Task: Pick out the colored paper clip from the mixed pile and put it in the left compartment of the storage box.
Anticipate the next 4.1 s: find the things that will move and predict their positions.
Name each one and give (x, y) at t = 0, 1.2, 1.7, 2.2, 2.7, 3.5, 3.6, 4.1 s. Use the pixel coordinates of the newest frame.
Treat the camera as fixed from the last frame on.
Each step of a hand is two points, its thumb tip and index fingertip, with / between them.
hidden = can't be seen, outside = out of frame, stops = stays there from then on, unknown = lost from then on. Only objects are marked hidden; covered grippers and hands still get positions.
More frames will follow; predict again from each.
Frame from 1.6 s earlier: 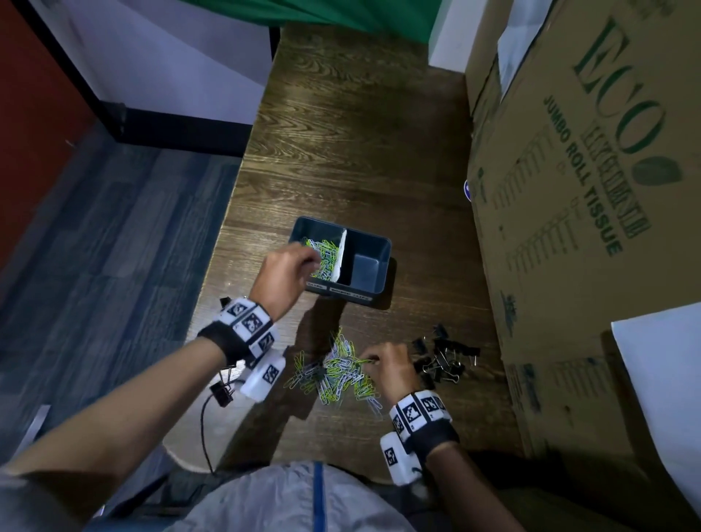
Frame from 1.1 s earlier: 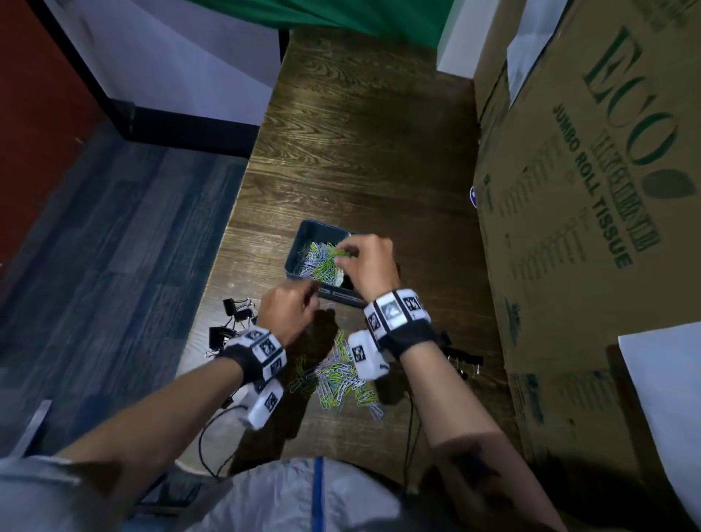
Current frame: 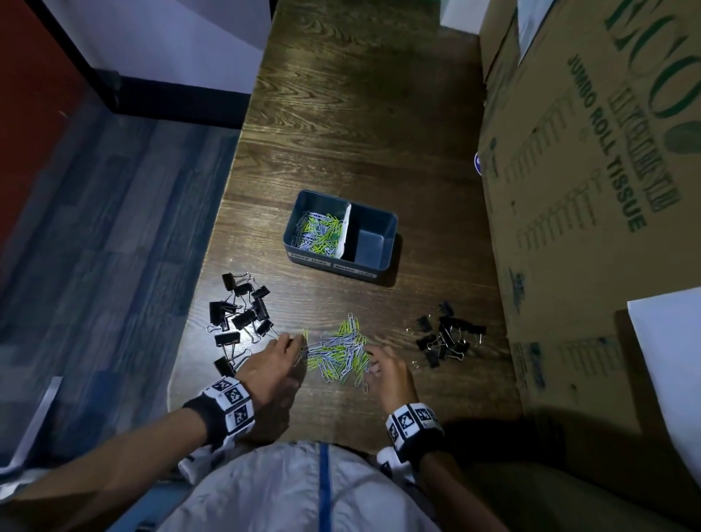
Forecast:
pinch of colored paper clips: hidden (315, 318) (319, 224) hidden hidden hidden hidden hidden
pinch of colored paper clips: hidden (369, 346) (356, 303) (336, 248) hidden hidden hidden hidden
pinch of colored paper clips: hidden hidden hidden hidden hidden (312, 335) (313, 326) (322, 221)
left hand: (297, 380)/(302, 333) (306, 330)/(315, 321) (323, 232)/(317, 206) (304, 348)/(302, 327) (315, 368)/(326, 318) (307, 341)/(312, 338) (307, 331)/(309, 330) (325, 224)/(322, 215)
right hand: (370, 381)/(362, 345) (360, 352)/(361, 346) (358, 310)/(358, 306) (328, 254)/(332, 241) (370, 365)/(345, 325) (362, 355)/(354, 351) (362, 356)/(355, 352) (355, 300)/(347, 299)

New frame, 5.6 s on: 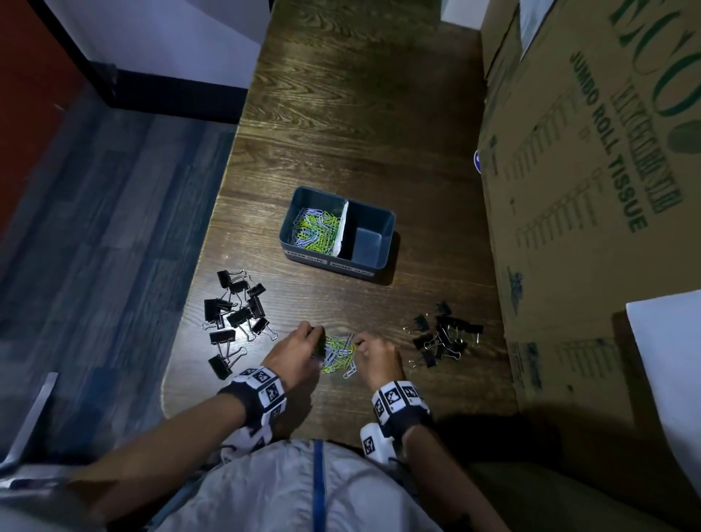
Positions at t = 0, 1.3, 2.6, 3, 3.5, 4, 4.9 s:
left hand: (321, 359)/(322, 325) (316, 277)/(319, 268) (302, 354)/(315, 334) (322, 376)/(320, 323) (313, 360)/(319, 350) (300, 323)/(306, 317) (310, 361)/(305, 314)
right hand: (361, 356)/(351, 342) (360, 346)/(355, 341) (356, 364)/(348, 332) (337, 391)/(343, 335) (343, 358)/(336, 350) (349, 352)/(350, 345) (322, 260)/(323, 241)

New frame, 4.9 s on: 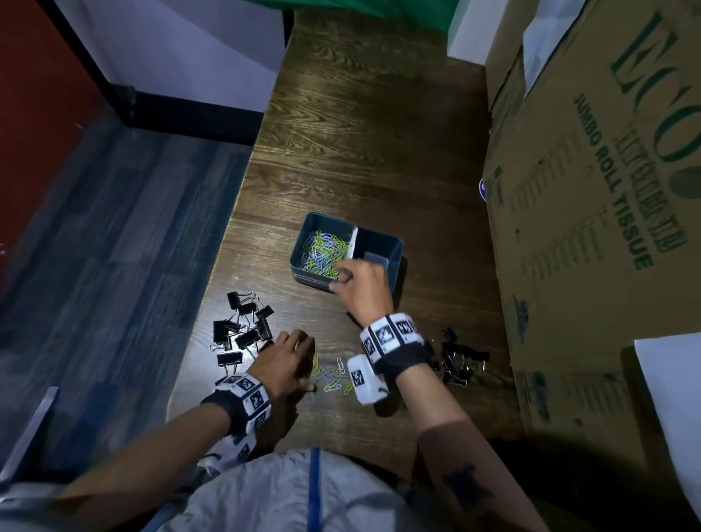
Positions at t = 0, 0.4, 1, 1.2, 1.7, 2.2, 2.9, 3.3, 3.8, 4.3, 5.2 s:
pile of colored paper clips: (332, 377) (335, 376) (332, 375) (339, 371) (336, 365) (342, 377) (342, 377) (342, 377) (350, 387) (350, 387) hidden
left hand: (316, 385)/(312, 337) (315, 383)/(328, 358) (322, 394)/(317, 346) (321, 397)/(332, 363) (319, 371)/(326, 367) (332, 251)/(333, 246) (303, 383)/(312, 363) (313, 399)/(318, 390) (319, 382)/(339, 352) (324, 375)/(325, 370) (326, 255)/(319, 244)
right hand: (332, 285)/(333, 267) (353, 382)/(338, 354) (347, 393)/(338, 356) (342, 383)/(335, 361) (350, 367)/(347, 362) (350, 379)/(349, 381) (338, 271)/(340, 260) (362, 402)/(348, 365) (347, 396)/(346, 361) (359, 384)/(349, 376) (360, 386)/(358, 385)

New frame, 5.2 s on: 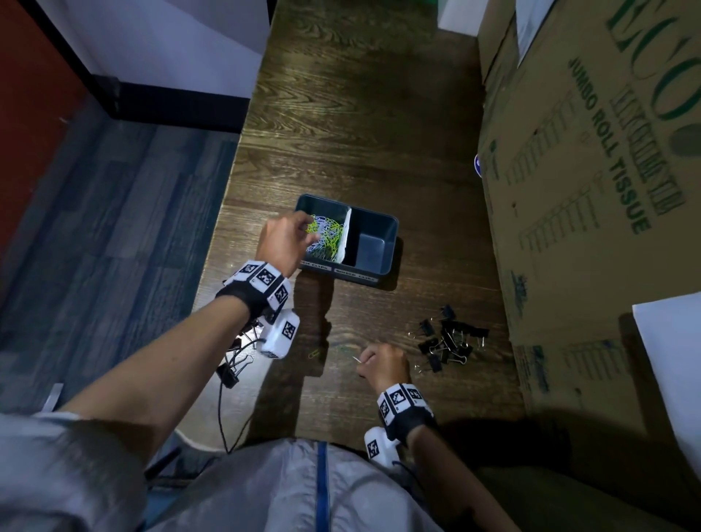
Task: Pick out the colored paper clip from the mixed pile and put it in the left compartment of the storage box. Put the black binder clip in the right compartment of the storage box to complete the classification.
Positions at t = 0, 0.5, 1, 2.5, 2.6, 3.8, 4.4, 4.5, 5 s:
bunch of large black binder clips: (232, 358) (232, 358) (232, 358) (263, 317) (257, 318) (301, 344) (303, 344) (308, 343) (324, 336)
bunch of black binder clips: (450, 339) (450, 339) (450, 339) (450, 339) (450, 339) (363, 343) (353, 342) (352, 345) (360, 343)
left hand: (319, 236)/(312, 226) (313, 352)/(312, 345) (308, 360)/(314, 348) (267, 269)/(257, 271) (261, 282)/(245, 272) (304, 344)/(291, 300) (267, 381)/(288, 311) (281, 378)/(304, 311) (319, 364)/(318, 287)
right hand: (360, 367)/(357, 365) (337, 254)/(338, 249) (351, 355)/(345, 341) (329, 245)/(330, 234) (343, 237)/(346, 229) (367, 337)/(386, 303) (380, 377)/(364, 316) (375, 372)/(359, 320) (360, 376)/(366, 302)

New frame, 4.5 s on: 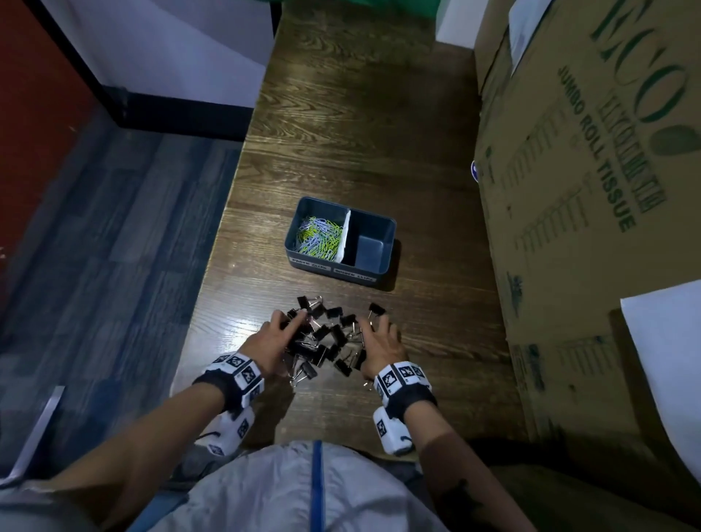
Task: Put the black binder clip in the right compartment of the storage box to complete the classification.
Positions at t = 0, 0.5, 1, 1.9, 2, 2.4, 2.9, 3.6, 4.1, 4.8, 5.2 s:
bunch of large black binder clips: (308, 337) (321, 333) (333, 335) (339, 330) (340, 333) (345, 334) (345, 334) (334, 341) (326, 343) (339, 340) (340, 338)
bunch of black binder clips: (350, 341) (359, 339) (351, 331) (358, 330) (358, 329) hidden hidden hidden hidden hidden hidden
black binder clip: hidden hidden hidden hidden hidden (376, 329) (380, 257) (375, 253) (375, 253) hidden hidden
left hand: (281, 375)/(304, 310) (319, 361)/(319, 287) (320, 367)/(340, 310) (322, 342)/(344, 313) (327, 334)/(339, 318) (342, 292)/(348, 283) (358, 252)/(358, 248) (329, 358)/(321, 304) (304, 360)/(308, 335) (372, 258)/(368, 232) (327, 358)/(319, 308)
right hand: (374, 371)/(358, 319) (359, 374)/(365, 302) (352, 363)/(345, 311) (352, 349)/(359, 318) (354, 346)/(363, 322) (380, 331)/(378, 320) (383, 261)/(384, 250) (366, 374)/(387, 323) (366, 369)/(369, 331) (384, 310)/(382, 304) (378, 265)/(381, 262)

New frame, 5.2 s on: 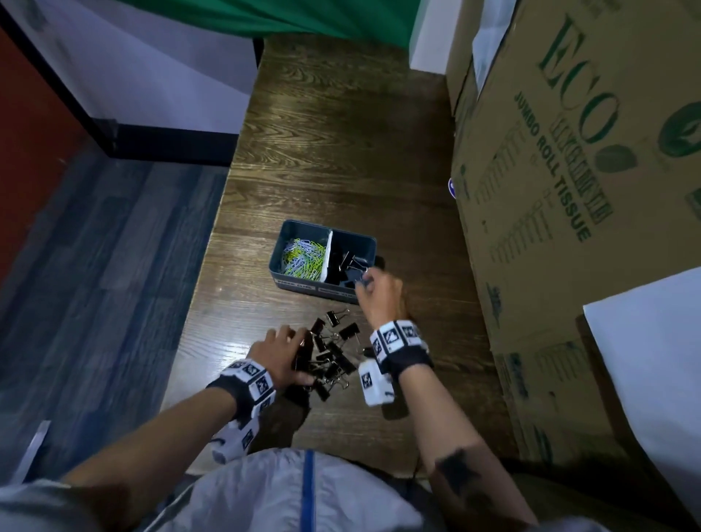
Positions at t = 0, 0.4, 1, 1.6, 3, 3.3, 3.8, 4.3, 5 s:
bunch of large black binder clips: (325, 356) (321, 357) (326, 353) (326, 350) (339, 342) (339, 345) (332, 339) (332, 338) (332, 348)
black binder clip: hidden hidden (362, 363) (358, 267) hidden hidden hidden hidden hidden
black binder clip: hidden hidden hidden hidden hidden hidden hidden (321, 326) (338, 275)
black binder clip: hidden hidden hidden hidden hidden hidden hidden (352, 342) (372, 349)
left hand: (314, 377)/(305, 327) (308, 383)/(311, 344) (306, 346)/(308, 338) (334, 288)/(326, 290) (330, 322)/(333, 318) (350, 263)/(357, 251) (330, 359)/(324, 303) (316, 354)/(328, 328) (342, 282)/(343, 269)
right hand: (359, 283)/(362, 280) (372, 375)/(359, 340) (358, 373)/(360, 355) (357, 282)/(362, 268) (367, 353)/(362, 337) (369, 335)/(366, 324) (354, 304)/(358, 285) (353, 367)/(339, 346) (364, 361)/(368, 345)

